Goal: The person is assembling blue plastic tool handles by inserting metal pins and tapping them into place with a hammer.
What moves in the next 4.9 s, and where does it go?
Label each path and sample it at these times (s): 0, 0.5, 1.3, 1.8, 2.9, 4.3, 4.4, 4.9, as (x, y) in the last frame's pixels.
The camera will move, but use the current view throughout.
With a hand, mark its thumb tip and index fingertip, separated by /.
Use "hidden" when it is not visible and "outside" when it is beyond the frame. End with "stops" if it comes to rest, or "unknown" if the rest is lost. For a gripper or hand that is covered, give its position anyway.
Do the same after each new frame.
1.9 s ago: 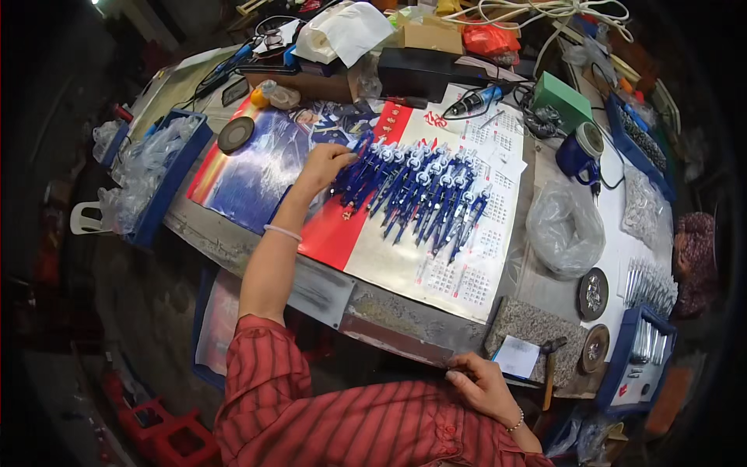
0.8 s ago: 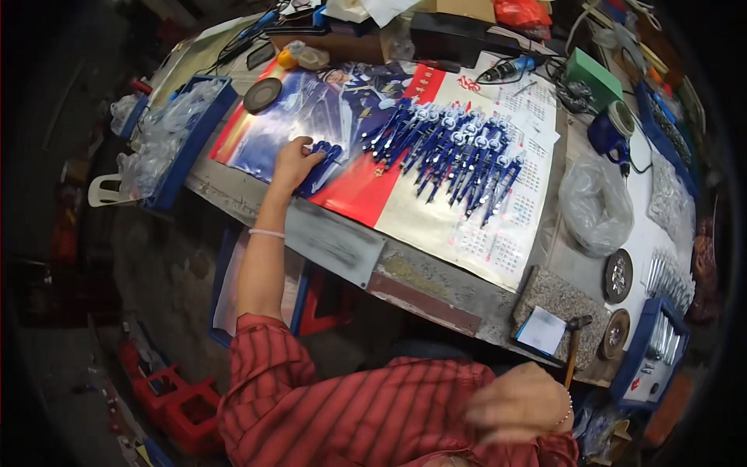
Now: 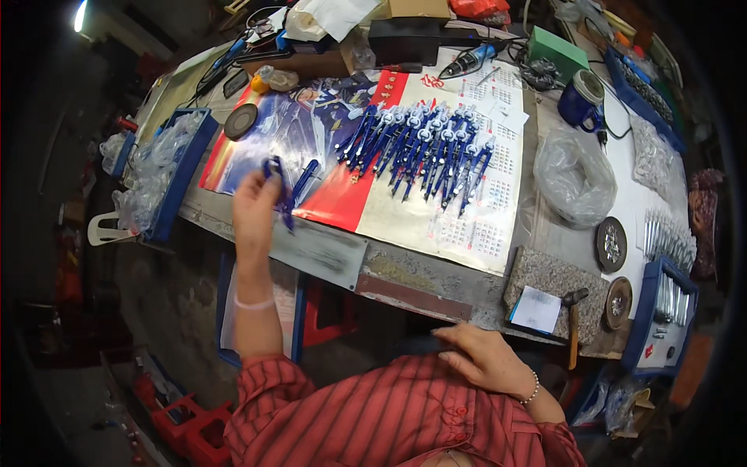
blue plastic compass with metal cross screw: (280, 190) (507, 323) (524, 335) (521, 334) (521, 330) (509, 325) (509, 324) (513, 318)
left hand: (276, 178)/(279, 172) (508, 327)/(514, 310) (516, 340)/(518, 335) (518, 339)/(520, 329) (514, 334)/(519, 322) (500, 334)/(501, 327) (500, 334)/(501, 326) (506, 324)/(509, 315)
right hand: (445, 360)/(438, 336) (500, 341)/(501, 332) (519, 349)/(519, 342) (516, 349)/(515, 339) (515, 345)/(514, 333) (507, 340)/(505, 332) (506, 339)/(506, 331) (507, 334)/(506, 322)

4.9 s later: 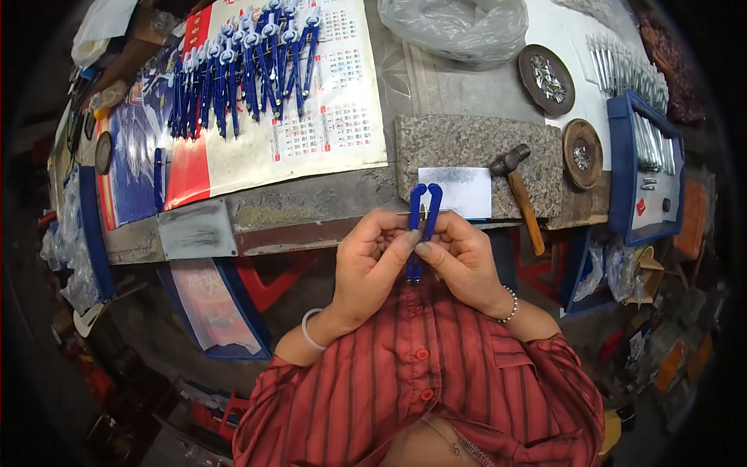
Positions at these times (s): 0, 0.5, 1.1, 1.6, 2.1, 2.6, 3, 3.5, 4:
blue plastic compass with metal cross screw: (421, 224) (420, 220) (420, 218) (421, 222) (423, 222) (423, 222) (423, 222) (435, 241) (414, 221)
left hand: (411, 237)/(413, 223) (411, 231)/(414, 215) (408, 229)/(412, 216) (410, 233)/(412, 219) (411, 227)/(417, 214) (415, 228)/(420, 211) (419, 226)/(423, 204) (436, 241)/(441, 233) (403, 223)/(400, 214)
right hand: (420, 248)/(416, 231) (420, 242)/(415, 222) (419, 244)/(413, 230) (419, 247)/(412, 226) (419, 247)/(413, 224) (420, 246)/(414, 229) (417, 249)/(414, 230) (458, 230)/(459, 204) (409, 247)/(411, 196)

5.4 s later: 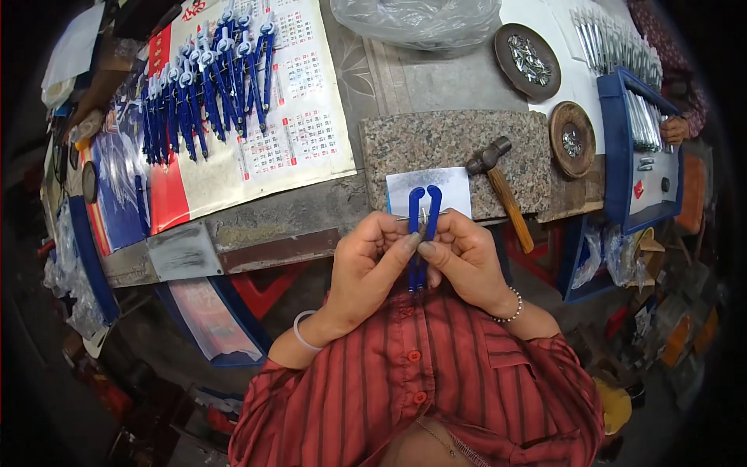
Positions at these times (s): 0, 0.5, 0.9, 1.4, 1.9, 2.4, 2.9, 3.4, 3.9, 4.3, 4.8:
blue plastic compass with metal cross screw: (421, 228) (388, 263) (364, 258) (359, 242) (375, 237) (375, 240) (408, 248) (420, 245) (425, 253) (429, 249) (427, 246)
left hand: (411, 240)/(412, 236) (380, 278)/(384, 263) (354, 272)/(357, 257) (351, 255)/(354, 238) (365, 250)/(368, 232) (366, 249)/(369, 237) (395, 262)/(397, 245) (410, 257)/(412, 242) (422, 253)/(424, 241) (427, 248)/(432, 238) (426, 250)/(429, 231)
right hand: (422, 248)/(419, 238) (393, 278)/(386, 267) (372, 270)/(367, 263) (364, 259)/(361, 252) (381, 249)/(375, 244) (384, 250)/(376, 245) (412, 266)/(401, 253) (425, 259)/(414, 251) (430, 263)/(420, 256) (436, 256)/(427, 252) (434, 253)/(428, 249)

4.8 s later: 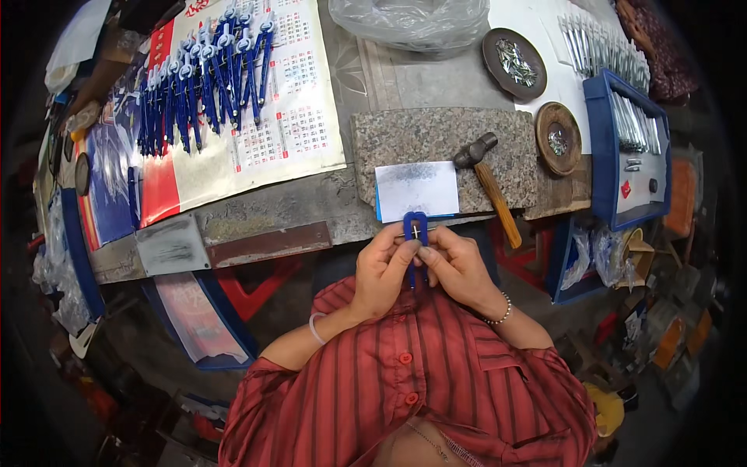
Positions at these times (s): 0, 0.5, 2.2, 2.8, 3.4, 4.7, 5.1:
right hand: (423, 249)/(417, 245) (421, 252)/(419, 251) (429, 255)/(422, 253) (428, 249)/(426, 254) (427, 248)/(428, 257) (434, 263)/(436, 258) (431, 263)/(436, 273)

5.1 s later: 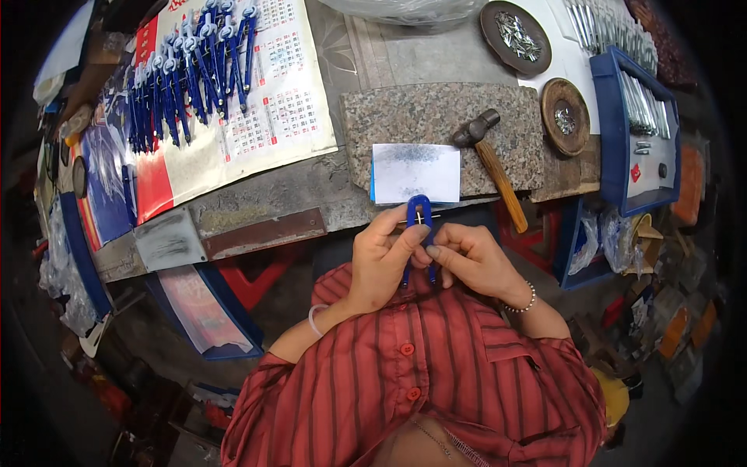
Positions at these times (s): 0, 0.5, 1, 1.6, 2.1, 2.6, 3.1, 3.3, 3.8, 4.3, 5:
left hand: (422, 229)/(421, 210) (421, 227)/(420, 217) (421, 225)/(419, 216) (422, 226)/(421, 225) (420, 223)/(416, 228) stops
right hand: (432, 249)/(437, 259) (431, 251)/(438, 261) (433, 249)/(440, 258) (430, 248)/(439, 258) (531, 197)/(530, 185) (571, 114)/(573, 115) (582, 101)/(585, 103) (590, 120)/(592, 118) (435, 207)/(436, 201) (428, 203)/(428, 194) (429, 202)/(428, 192)

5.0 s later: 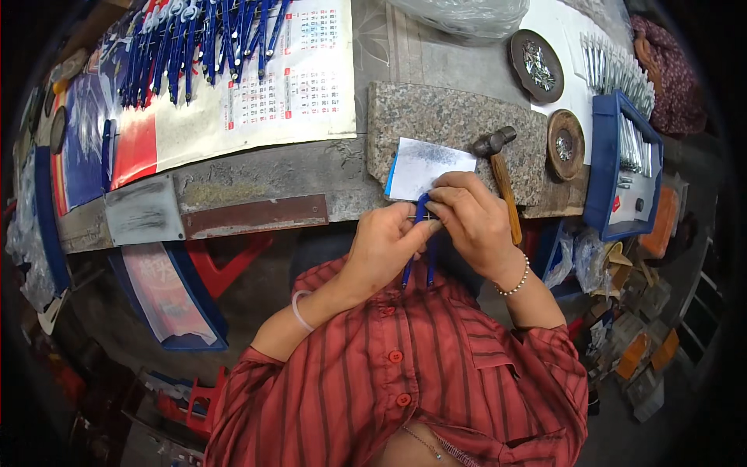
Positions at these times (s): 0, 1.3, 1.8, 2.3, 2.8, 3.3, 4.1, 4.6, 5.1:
blue plastic compass with metal cross screw: (421, 232) (423, 230) (426, 229) (422, 231) (420, 229) (427, 242) (408, 224) (410, 218) (423, 209)
hammer with wooden handle: (503, 176) (507, 175) (487, 239) (545, 288) (463, 227) (521, 185) stops
left hand: (432, 224)/(419, 233) (434, 224)/(423, 229) (435, 221)/(428, 223) (435, 222)/(423, 232) (433, 224)/(423, 234) (439, 240)/(433, 240) (418, 216)/(419, 203) (417, 186)/(410, 216) (429, 218)/(425, 185)
right hand: (437, 205)/(440, 194) (511, 204)/(520, 171) (483, 261)/(493, 223) (494, 296)/(489, 269) (469, 259)/(472, 220) (521, 203)/(529, 173) (415, 269)/(405, 257) (416, 264)/(412, 255) (420, 253)/(411, 241)

